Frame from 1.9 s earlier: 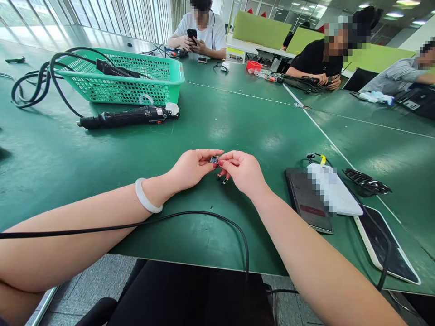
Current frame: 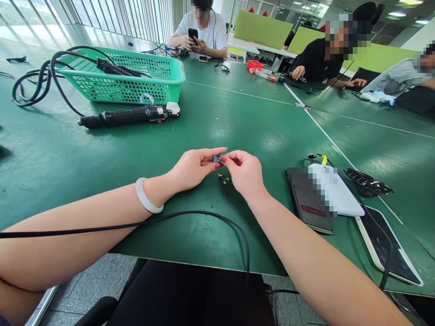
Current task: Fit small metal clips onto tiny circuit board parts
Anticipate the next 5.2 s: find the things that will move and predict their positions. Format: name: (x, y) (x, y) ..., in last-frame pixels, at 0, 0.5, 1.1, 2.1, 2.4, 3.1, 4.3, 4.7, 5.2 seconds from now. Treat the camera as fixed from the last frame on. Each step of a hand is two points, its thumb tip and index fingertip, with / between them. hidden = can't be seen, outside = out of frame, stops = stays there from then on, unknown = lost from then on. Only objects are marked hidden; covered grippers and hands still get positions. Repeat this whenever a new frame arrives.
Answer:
tiny blue circuit board: (217, 158) (218, 158) (217, 158) (216, 158) (205, 148) (201, 149) (213, 156) stops
left hand: (223, 165)/(226, 150) (222, 166)/(226, 148) (222, 166)/(225, 147) (220, 163)/(224, 147) (208, 153)/(213, 144) (204, 149)/(208, 143) (217, 157)/(214, 154) (212, 154)/(210, 152) (214, 158)/(212, 154)
right hand: (222, 157)/(221, 162) (224, 156)/(222, 161) (224, 156)/(223, 161) (221, 156)/(220, 161) (218, 164)/(216, 162) (205, 167)/(203, 169) (220, 153)/(213, 154) (223, 172)/(223, 173) (217, 173)/(221, 175)

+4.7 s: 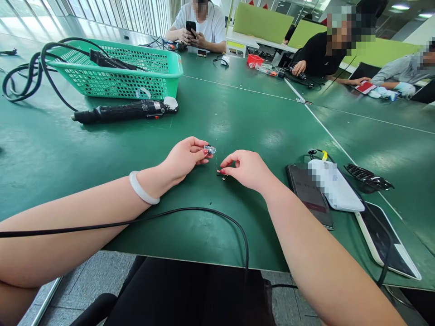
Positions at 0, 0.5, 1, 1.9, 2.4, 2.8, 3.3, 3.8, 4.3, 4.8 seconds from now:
tiny blue circuit board: (211, 149) (212, 152) (215, 157) (221, 167) (221, 162) (211, 153) (214, 153) stops
tiny copper and black piece: (218, 171) (216, 170) (226, 160) (222, 164) hidden hidden hidden hidden hidden hidden
tiny black piece: hidden hidden (216, 177) (216, 177) (216, 177) (216, 178) (219, 156) hidden hidden hidden
left hand: (211, 150)/(208, 147) (212, 154)/(211, 149) (213, 157)/(214, 153) (225, 165)/(224, 164) (223, 160)/(221, 159) (210, 152)/(209, 151) (216, 154)/(215, 149) stops
right hand: (222, 169)/(222, 170) (216, 169)/(220, 171) (228, 159)/(226, 163) (226, 159)/(222, 167) (227, 154)/(222, 159) (220, 178)/(217, 178) (225, 156)/(222, 160) (224, 154)/(222, 163) (226, 174)/(225, 167) (227, 168)/(227, 173)

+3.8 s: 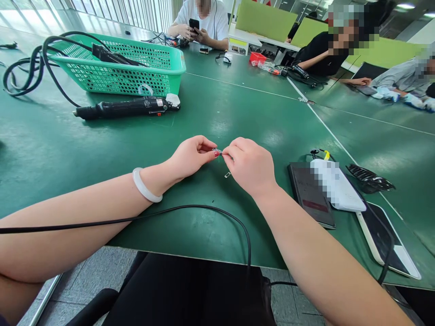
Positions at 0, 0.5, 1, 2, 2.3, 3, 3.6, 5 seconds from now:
tiny blue circuit board: (217, 151) (218, 152) (219, 153) (218, 158) (219, 161) (220, 160) (224, 150) (202, 153)
rectangular metal clip: (228, 175) (228, 175) (225, 169) (222, 159) (222, 161) (222, 160) (226, 151) hidden
left hand: (220, 155)/(217, 149) (217, 154)/(216, 149) (218, 154)/(217, 149) (218, 163)/(219, 154) (220, 166)/(221, 157) (221, 164)/(221, 156) (221, 168)/(222, 147) (202, 152)/(206, 149)
right hand: (227, 152)/(224, 160) (228, 171)/(227, 164) (229, 166)/(229, 171) (231, 157)/(228, 161) (228, 158)/(225, 162) (224, 164)/(222, 160) (229, 156)/(228, 153) (218, 152)/(222, 147)

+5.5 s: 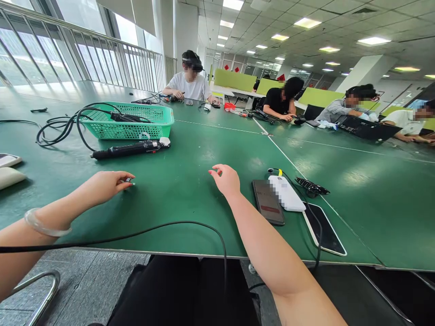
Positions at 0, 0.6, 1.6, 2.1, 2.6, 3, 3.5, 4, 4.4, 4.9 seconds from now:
tiny blue circuit board: (131, 184) (130, 186) (199, 173) (196, 174) (198, 179) (199, 176) stops
left hand: (133, 184)/(134, 179) (130, 188)/(132, 183) (199, 171)/(203, 173) (197, 171)/(201, 169) (201, 184)/(205, 175) (202, 180)/(205, 174) stops
right hand: (211, 170)/(212, 169) (215, 170)/(214, 171) (210, 184)/(208, 182) (204, 187)/(200, 186) (205, 179)/(205, 183) (202, 177)/(204, 180) stops

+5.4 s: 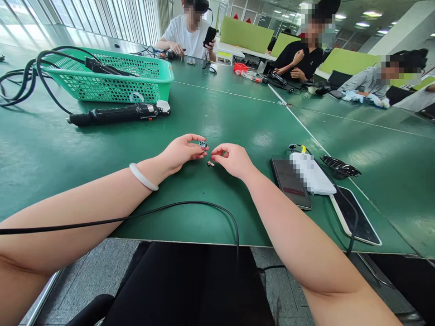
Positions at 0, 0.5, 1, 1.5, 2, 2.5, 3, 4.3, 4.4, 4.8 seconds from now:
tiny blue circuit board: (203, 145) (204, 148) (206, 150) stops
tiny silver metal piece: (212, 164) (214, 161) (213, 150) (212, 149) (210, 149) hidden hidden hidden hidden hidden
tiny copper and black piece: (209, 164) (209, 164) (209, 164) (209, 164) (209, 164) (209, 164) (209, 164) (208, 152) (208, 152) hidden
left hand: (207, 149)/(206, 141) (207, 148)/(203, 144) (209, 152)/(210, 144) (211, 156)/(206, 150) (211, 155)/(204, 149) (205, 149)/(207, 145) (203, 151)/(208, 146) (211, 157)/(211, 150) stops
right hand: (211, 157)/(211, 157) (218, 158)/(214, 162) (216, 151)/(214, 151) (217, 149)/(214, 147) (214, 151)/(209, 151) (221, 147)/(211, 143) (216, 157)/(211, 155) (213, 151)/(206, 154) (213, 152)/(205, 153) (215, 152)/(207, 145)

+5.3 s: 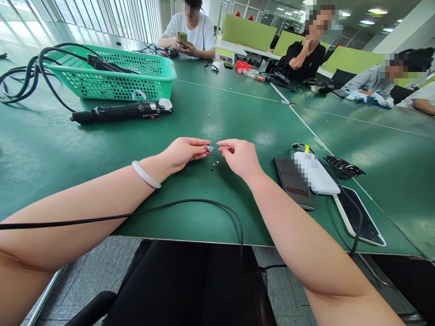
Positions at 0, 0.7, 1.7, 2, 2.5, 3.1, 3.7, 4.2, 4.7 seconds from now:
rectangular metal clip: (215, 164) (215, 164) (215, 164) (215, 164) (215, 164) (216, 162) (214, 162) (215, 150) (213, 152)
tiny black piece: (212, 169) (212, 168) (212, 150) hidden hidden hidden hidden hidden hidden
left hand: (209, 149)/(212, 143) (210, 152)/(212, 144) (215, 151)/(213, 149) (213, 151)/(213, 147) (214, 152)/(213, 147) (214, 152)/(213, 147) (214, 153)/(212, 147) (214, 156)/(213, 149) (216, 159)/(214, 151)
right hand: (224, 150)/(216, 144) (213, 168)/(213, 167) (216, 149)/(212, 153) (215, 150)/(213, 149) (220, 148)/(217, 151) (221, 157)/(214, 160) (219, 162)/(218, 163) (223, 148)/(221, 152) (217, 151)/(215, 156)

